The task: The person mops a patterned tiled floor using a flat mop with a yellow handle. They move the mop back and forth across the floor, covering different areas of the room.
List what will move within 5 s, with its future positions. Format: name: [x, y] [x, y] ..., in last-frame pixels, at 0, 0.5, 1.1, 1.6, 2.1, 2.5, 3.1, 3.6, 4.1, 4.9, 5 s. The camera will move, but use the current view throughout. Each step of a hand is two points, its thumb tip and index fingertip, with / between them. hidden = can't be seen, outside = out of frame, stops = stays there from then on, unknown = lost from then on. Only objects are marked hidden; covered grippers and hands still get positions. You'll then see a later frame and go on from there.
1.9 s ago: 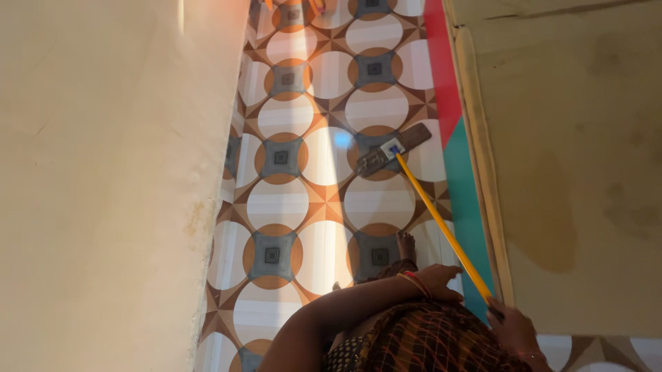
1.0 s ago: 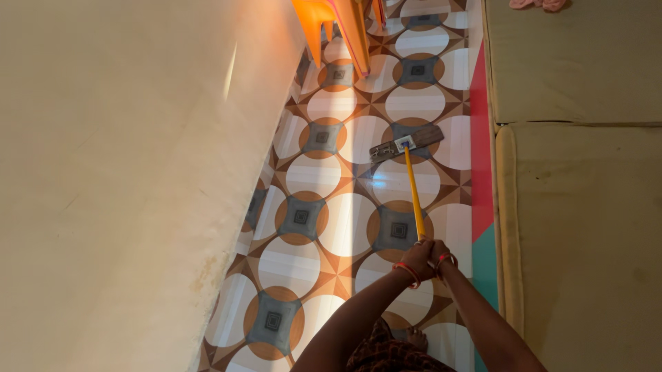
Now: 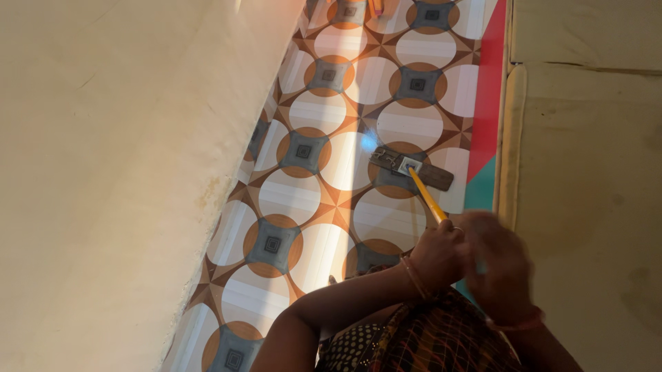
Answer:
flat mop with yellow handle: [425, 195] [428, 148] [439, 29] [422, 67] [400, 129] [399, 115] [439, 23] [442, 9] [426, 78] [415, 117] [415, 96]
left hand: [469, 259]/[472, 248] [455, 227]/[458, 214] [446, 72]/[441, 68] [416, 127]/[408, 111] [383, 167]/[378, 167] [380, 146]/[370, 143] [439, 72]/[431, 68] [443, 53]/[434, 49] [424, 107]/[413, 108] [426, 160]/[412, 160] [426, 150]/[413, 149]
right hand: [463, 243]/[461, 222] [432, 208]/[426, 201] [442, 53]/[446, 50] [439, 128]/[429, 103] [388, 168]/[382, 157] [382, 151]/[380, 146] [433, 73]/[428, 59] [457, 67]/[453, 45] [412, 116]/[406, 109] [414, 163]/[404, 161] [419, 144]/[406, 136]

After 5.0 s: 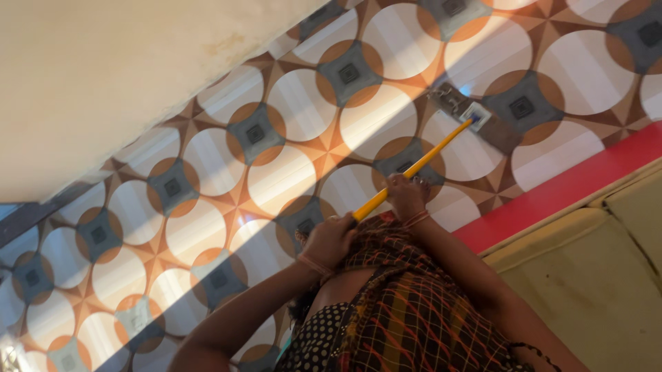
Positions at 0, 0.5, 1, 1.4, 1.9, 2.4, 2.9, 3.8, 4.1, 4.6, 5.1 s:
flat mop with yellow handle: [424, 161] [575, 24] [553, 30] [426, 141] [376, 202] [436, 112] outside [408, 123] [379, 183] [415, 99] outside
left hand: [353, 232]/[350, 216] [523, 90]/[515, 76] [486, 93]/[479, 79] [362, 199]/[359, 181] [321, 296]/[310, 274] [383, 192]/[374, 180] [505, 43]/[495, 30] [338, 218]/[331, 200] [328, 307]/[318, 284] [380, 190]/[368, 181] [496, 27]/[486, 30]
right hand: [390, 201]/[386, 183] [513, 143]/[525, 117] [502, 133]/[514, 102] [400, 175]/[398, 152] [359, 221]/[357, 214] [414, 161]/[407, 143] [527, 139]/[529, 121] [437, 177]/[429, 162] [411, 194]/[403, 188] [444, 179]/[446, 177] [518, 147]/[507, 135]

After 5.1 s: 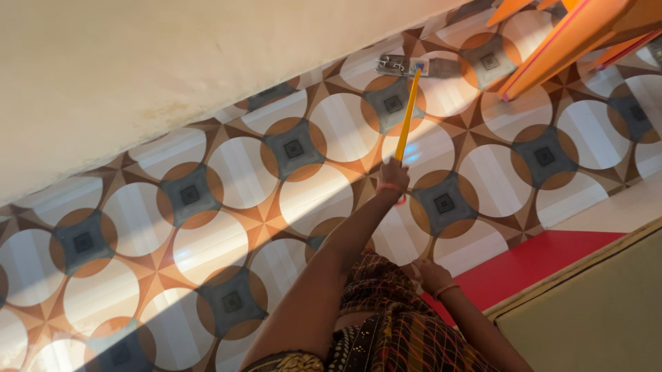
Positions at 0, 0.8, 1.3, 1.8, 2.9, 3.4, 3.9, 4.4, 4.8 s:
flat mop with yellow handle: [409, 115] [312, 226] [261, 338] [285, 264] [329, 177] [290, 311] [292, 299] [327, 165] [341, 127]
left hand: [407, 167]/[400, 167] [249, 319]/[244, 300] outside [243, 363]/[238, 346] [308, 246]/[306, 244] outside outside [327, 241]/[317, 228] [352, 194]/[340, 185]
right hand: [420, 278]/[413, 262] [374, 302]/[366, 290] [288, 324]/[281, 319] [334, 310]/[321, 302] [371, 271]/[366, 256] [297, 317]/[280, 319] [282, 325]/[277, 322] [325, 214]/[314, 203] [340, 182]/[335, 176]

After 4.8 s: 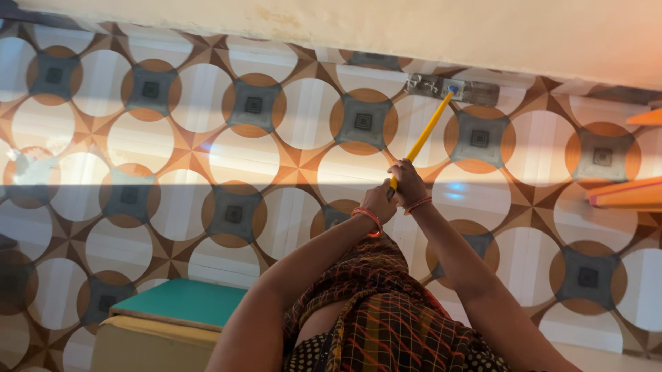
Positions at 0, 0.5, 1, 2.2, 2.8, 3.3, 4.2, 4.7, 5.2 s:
flat mop with yellow handle: [425, 135] [358, 211] [284, 313] [381, 149] [357, 270] [354, 337] [354, 140] [356, 153] [397, 298]
left hand: [395, 199]/[389, 184] [307, 284]/[307, 262] outside [359, 233]/[345, 214] outside/[328, 366] outside [398, 223]/[377, 215] [395, 234]/[387, 231] outside
right hand: [391, 182]/[390, 174] [314, 258]/[310, 253] outside [355, 214]/[352, 216] [348, 348]/[338, 345] outside [379, 206]/[377, 209] [380, 222]/[377, 228] outside/[432, 371]

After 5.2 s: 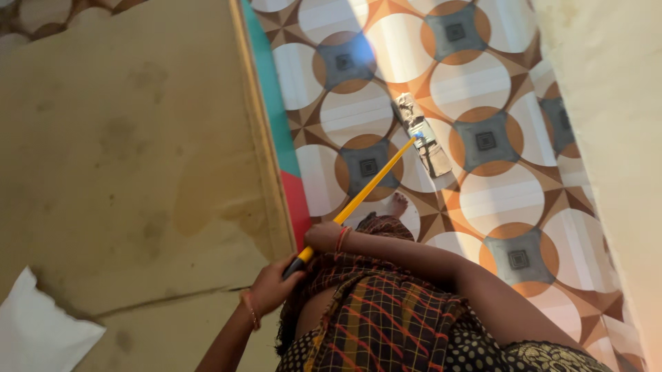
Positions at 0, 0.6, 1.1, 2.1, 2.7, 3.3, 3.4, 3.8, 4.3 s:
flat mop with yellow handle: [366, 190] [351, 205] [436, 96] [467, 116] [474, 223] [471, 132] [468, 111] [448, 22] [458, 70]
left hand: [300, 274]/[296, 253] [301, 294]/[292, 274] [419, 180]/[402, 162] [485, 230]/[489, 217] [556, 336]/[554, 320] [536, 222]/[543, 185] [533, 195]/[531, 159] [484, 158]/[475, 130] [498, 191]/[489, 160]
right hand: [312, 252]/[311, 250] [314, 262]/[310, 262] [410, 163]/[402, 143] [473, 182]/[472, 167] [540, 324]/[547, 300] [536, 212]/[540, 202] [522, 177]/[526, 177] [477, 80]/[486, 68] [499, 144]/[505, 121]

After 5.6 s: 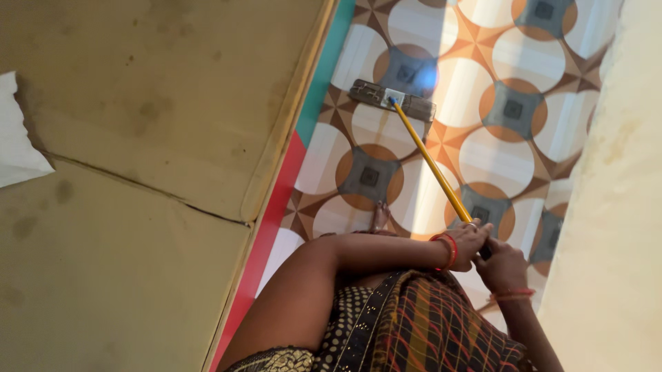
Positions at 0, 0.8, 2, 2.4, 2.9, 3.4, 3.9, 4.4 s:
flat mop with yellow handle: [432, 165] [432, 65] [445, 206] [436, 105] [435, 6] [461, 67] [469, 173] [463, 145]
left hand: [471, 262]/[487, 225] [453, 195]/[452, 150] [480, 298]/[502, 268] [461, 200]/[461, 151] [456, 145]/[439, 103] [478, 174]/[480, 135] [490, 258]/[515, 240] [481, 220]/[502, 200]
right hand: [471, 251]/[479, 239] [444, 137]/[450, 127] [495, 306]/[501, 293] [464, 170]/[467, 168] [450, 72]/[450, 65] [496, 150]/[496, 145] [512, 281]/[520, 264] [492, 235]/[502, 221]

